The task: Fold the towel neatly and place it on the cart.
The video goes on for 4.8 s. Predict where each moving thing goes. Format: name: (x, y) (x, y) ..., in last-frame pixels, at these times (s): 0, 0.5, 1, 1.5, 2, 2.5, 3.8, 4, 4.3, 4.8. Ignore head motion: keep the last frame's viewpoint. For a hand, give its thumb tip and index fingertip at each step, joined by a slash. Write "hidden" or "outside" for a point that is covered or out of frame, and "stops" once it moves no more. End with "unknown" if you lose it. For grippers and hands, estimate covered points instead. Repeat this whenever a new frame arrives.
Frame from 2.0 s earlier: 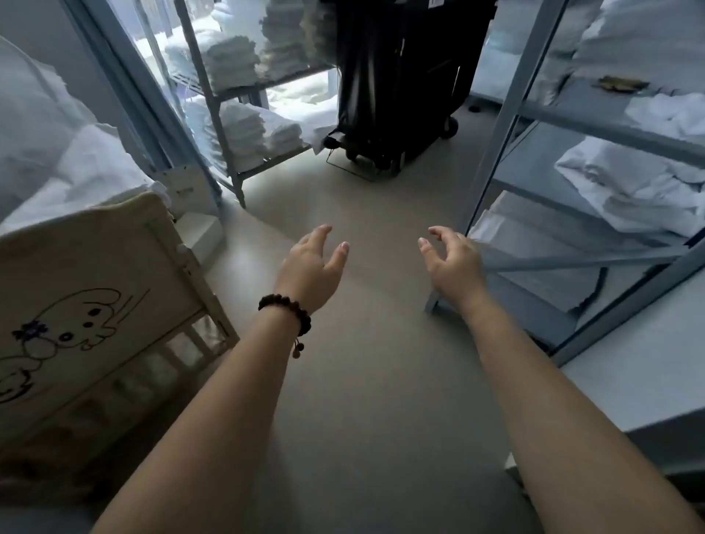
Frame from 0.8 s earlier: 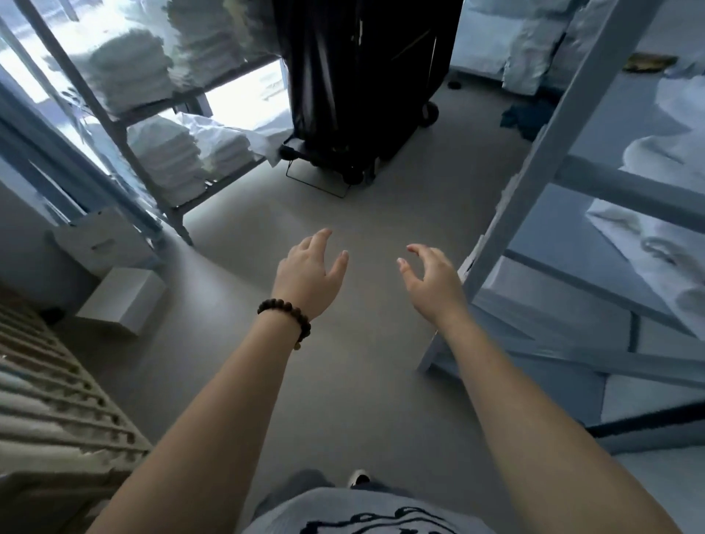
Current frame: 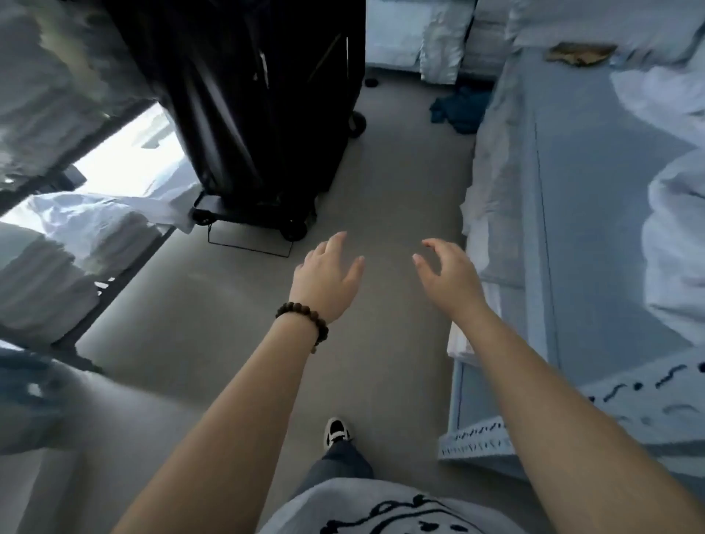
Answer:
left hand: (359, 255)/(341, 230) (383, 147)/(376, 132) (476, 83)/(473, 72) (548, 70)/(553, 60) (600, 70)/(610, 67) (611, 54)/(626, 54) (601, 47)/(615, 45) (601, 45)/(615, 44) (604, 49)/(619, 47) (613, 94)/(634, 89)
right hand: (417, 256)/(423, 243) (435, 167)/(443, 165) (506, 111)/(513, 112) (564, 100)/(575, 104) (613, 98)/(626, 106) (625, 73)/(637, 83) (617, 56)/(633, 63) (615, 56)/(632, 61) (611, 64)/(631, 68) (621, 101)/(644, 98)

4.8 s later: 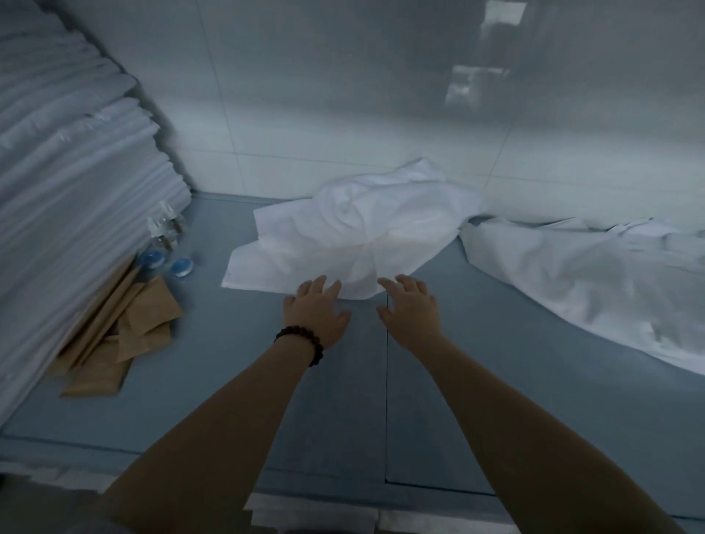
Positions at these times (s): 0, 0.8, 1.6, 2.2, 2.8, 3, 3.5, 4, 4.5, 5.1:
smooth white rectangular towel: (314, 262) (314, 305) (301, 347) (332, 336) stops
crumpled white towel: (391, 209) (391, 209) (391, 209) (389, 280) (420, 253) (457, 247) (602, 292) outside (641, 377) (632, 384)
left hand: (347, 308)/(336, 277) (351, 377)/(345, 338) (348, 395)/(330, 351) (321, 320)/(326, 315) (343, 221)/(343, 214) (386, 193)/(392, 193) (639, 229)/(633, 243) outside (657, 376)/(648, 371) (668, 438)/(630, 397)
right hand: (380, 305)/(382, 277) (389, 369)/(385, 337) (383, 398)/(387, 351) (428, 302)/(421, 300) (531, 206)/(528, 192) (617, 186)/(614, 172) outside outside outside outside

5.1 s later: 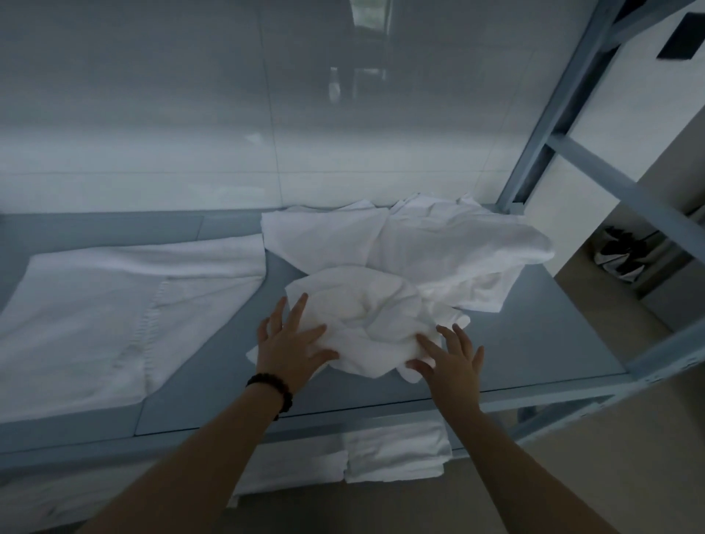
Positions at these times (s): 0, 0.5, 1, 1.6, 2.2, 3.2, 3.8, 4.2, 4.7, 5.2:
smooth white rectangular towel: (116, 319) (116, 319) (116, 319) (98, 322) (95, 350) (81, 357) (93, 363) (85, 363) (45, 368) outside
left hand: (336, 351)/(326, 329) (224, 338)/(214, 314) (23, 376)/(38, 349) (62, 381)/(69, 362) (42, 414)/(43, 394) (155, 416)/(153, 424) (174, 450)/(181, 426) (206, 456)/(210, 419) (127, 413)/(120, 416) (11, 398)/(7, 402)
right hand: (410, 362)/(417, 339) (302, 344)/(315, 311) (125, 375)/(143, 337) (131, 346)/(127, 342) (145, 428)/(134, 423) (195, 405)/(193, 420) (220, 416)/(242, 422) (211, 411)/(211, 428) (136, 408)/(146, 378) (27, 398)/(47, 388)

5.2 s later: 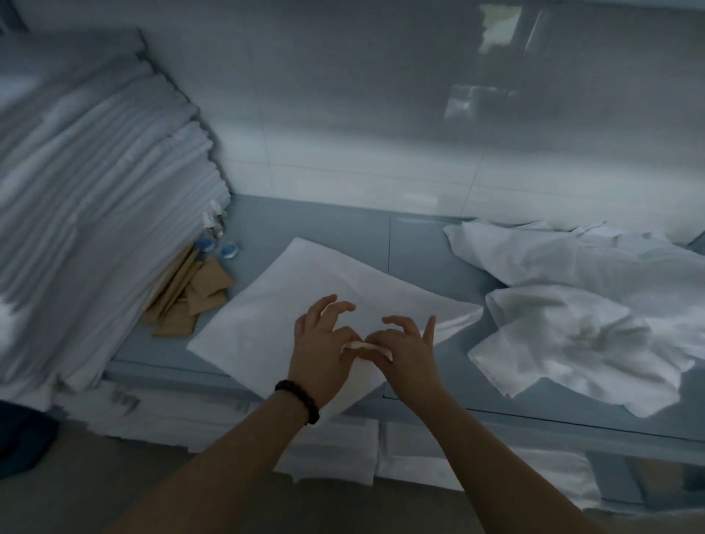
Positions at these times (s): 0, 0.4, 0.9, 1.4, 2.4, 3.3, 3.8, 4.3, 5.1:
smooth white rectangular towel: (319, 314) (331, 308) (325, 345) (343, 388) (398, 371) (294, 530) (336, 399) (351, 346) (359, 355)
left hand: (357, 344)/(358, 346) (355, 330)/(353, 329) (314, 348)/(314, 348) (289, 311)/(286, 315) (276, 256)/(266, 255) outside (196, 243)/(189, 237) (267, 234)/(268, 230) (342, 311)/(338, 284)
right hand: (362, 347)/(366, 342) (395, 348)/(398, 342) (420, 380)/(421, 365) (470, 429)/(470, 418) (658, 337)/(661, 332) outside (515, 277)/(539, 287) (468, 262)/(461, 250) (391, 309)/(406, 290)

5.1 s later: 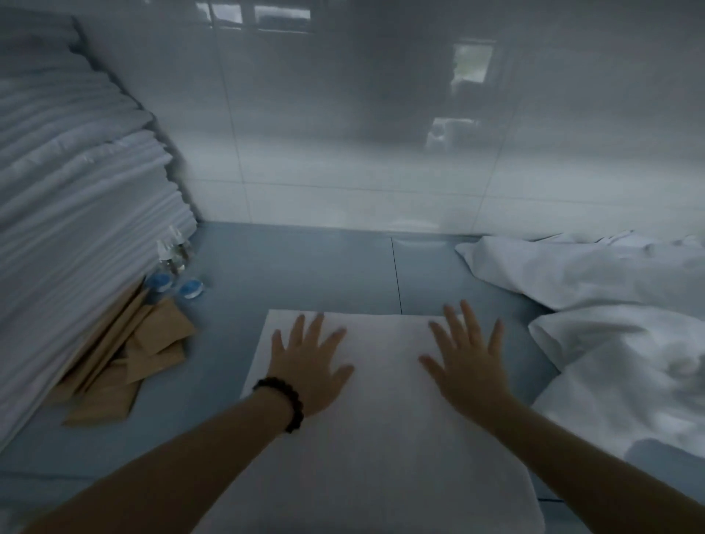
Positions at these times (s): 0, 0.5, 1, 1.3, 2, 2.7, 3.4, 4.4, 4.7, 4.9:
smooth white rectangular towel: (380, 424) (384, 419) (381, 406) (374, 405) (368, 384) (364, 389) (367, 391) (353, 468) outside outside
left hand: (350, 360)/(341, 322) (365, 384)/(350, 342) (363, 374)/(349, 332) (362, 366)/(348, 327) (354, 351)/(352, 323) (313, 399)/(315, 356) (207, 530)/(257, 442) outside/(172, 533) outside outside/(25, 484)
right hand: (419, 352)/(432, 324) (424, 363)/(431, 331) (431, 317)/(441, 296) (396, 377)/(403, 339) (386, 356)/(389, 325) (441, 381)/(439, 346) (517, 483)/(487, 435) outside/(578, 520) outside outside

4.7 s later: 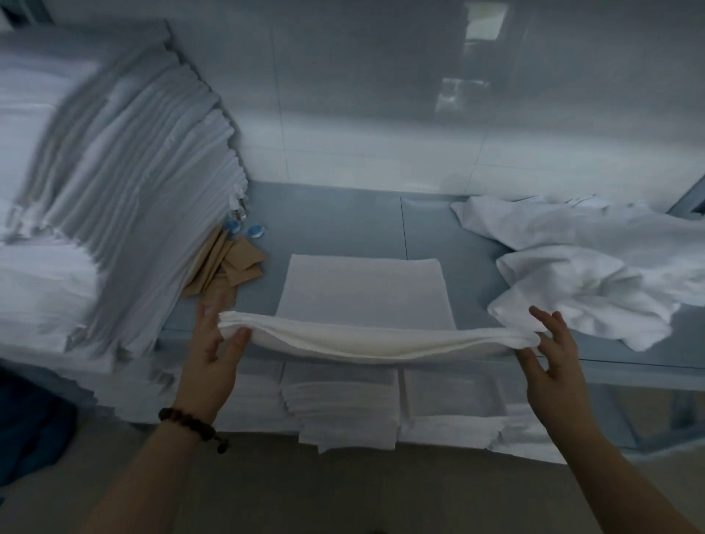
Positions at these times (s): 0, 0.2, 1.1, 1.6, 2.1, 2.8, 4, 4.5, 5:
smooth white rectangular towel: (372, 319) (369, 324) (366, 327) (368, 309) (373, 294) (374, 294) (358, 285) stops
left hand: (248, 326)/(259, 312) (246, 303)/(251, 291) (295, 278)/(280, 269) (358, 308)/(345, 283) (382, 314)/(369, 289) (397, 322)/(371, 299) (312, 345)/(317, 312) (296, 343)/(318, 311) (297, 341)/(324, 312)
right hand: (516, 346)/(509, 334) (514, 323)/(507, 328) (442, 284)/(449, 281) (397, 300)/(403, 281) (400, 307)/(401, 284) (412, 306)/(406, 288) (402, 347)/(387, 321) (422, 366)/(401, 330) (439, 353)/(410, 321)

